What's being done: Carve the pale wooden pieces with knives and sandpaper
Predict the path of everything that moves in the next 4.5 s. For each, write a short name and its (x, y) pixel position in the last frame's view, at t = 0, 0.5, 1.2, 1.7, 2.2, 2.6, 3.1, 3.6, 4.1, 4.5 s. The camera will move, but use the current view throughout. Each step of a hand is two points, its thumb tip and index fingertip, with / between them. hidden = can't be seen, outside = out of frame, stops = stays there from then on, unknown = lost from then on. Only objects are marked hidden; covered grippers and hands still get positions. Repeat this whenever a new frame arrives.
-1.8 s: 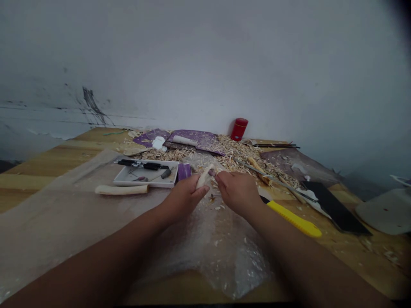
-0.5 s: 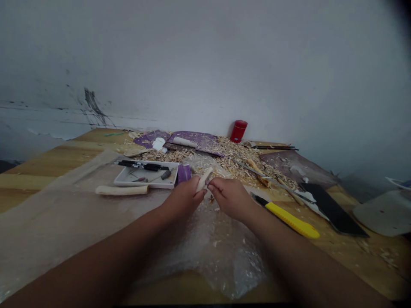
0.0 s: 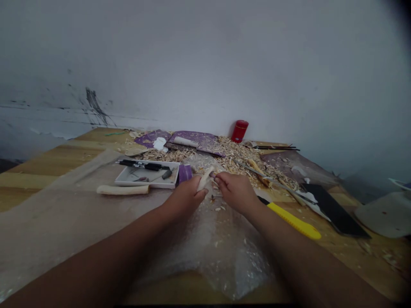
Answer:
small folded purple sandpaper: (213, 175) (208, 183) (212, 175) (208, 182) (212, 176) (210, 181) (212, 175) (213, 177) (209, 181) (213, 175)

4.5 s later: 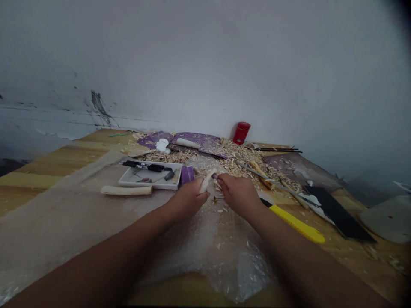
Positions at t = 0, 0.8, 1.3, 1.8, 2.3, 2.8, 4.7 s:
right hand: (220, 181)/(220, 182) (221, 180)/(221, 182) (215, 189)/(214, 189) (218, 185)/(217, 188) (221, 181)/(221, 182) (218, 184)/(217, 184) (218, 184)/(219, 185)

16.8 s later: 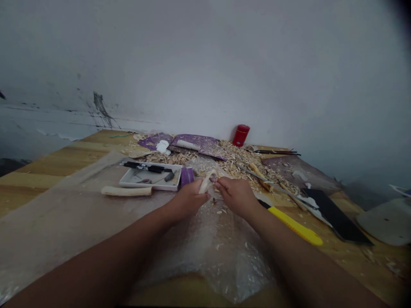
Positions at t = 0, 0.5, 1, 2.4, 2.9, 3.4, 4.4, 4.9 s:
right hand: (216, 186)/(220, 192) (209, 193)/(210, 197) (220, 183)/(221, 186) (221, 181)/(222, 185) (222, 181)/(224, 185) (222, 181)/(222, 185) (220, 184)/(220, 189) (221, 181)/(221, 188)

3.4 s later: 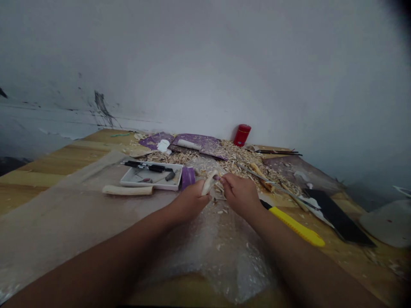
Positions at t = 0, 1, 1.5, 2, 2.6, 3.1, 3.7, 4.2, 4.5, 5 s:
pale carved wooden piece: (208, 182) (208, 181) (209, 183) (209, 183) (203, 172) (208, 183) (207, 180) (209, 182) (208, 183) (211, 187)
small folded purple sandpaper: (216, 177) (216, 180) (218, 177) (217, 178) (224, 176) (217, 178) (216, 179) (233, 169) (215, 182) (233, 170)
left hand: (210, 195)/(211, 194) (208, 195)/(208, 193) (211, 196)/(214, 192) (211, 196)/(214, 192) (205, 183)/(205, 182) (211, 196)/(213, 194) (211, 193)/(213, 190) (210, 194)/(211, 193) (210, 196)/(214, 193) (212, 200)/(212, 198)
right hand: (223, 180)/(223, 185) (221, 184)/(222, 189) (222, 181)/(222, 188) (224, 184)/(223, 184) (227, 175)/(225, 179) (222, 183)/(221, 183) (222, 183)/(218, 183) (235, 172)/(231, 174) (220, 184)/(217, 186) (234, 171)/(233, 174)

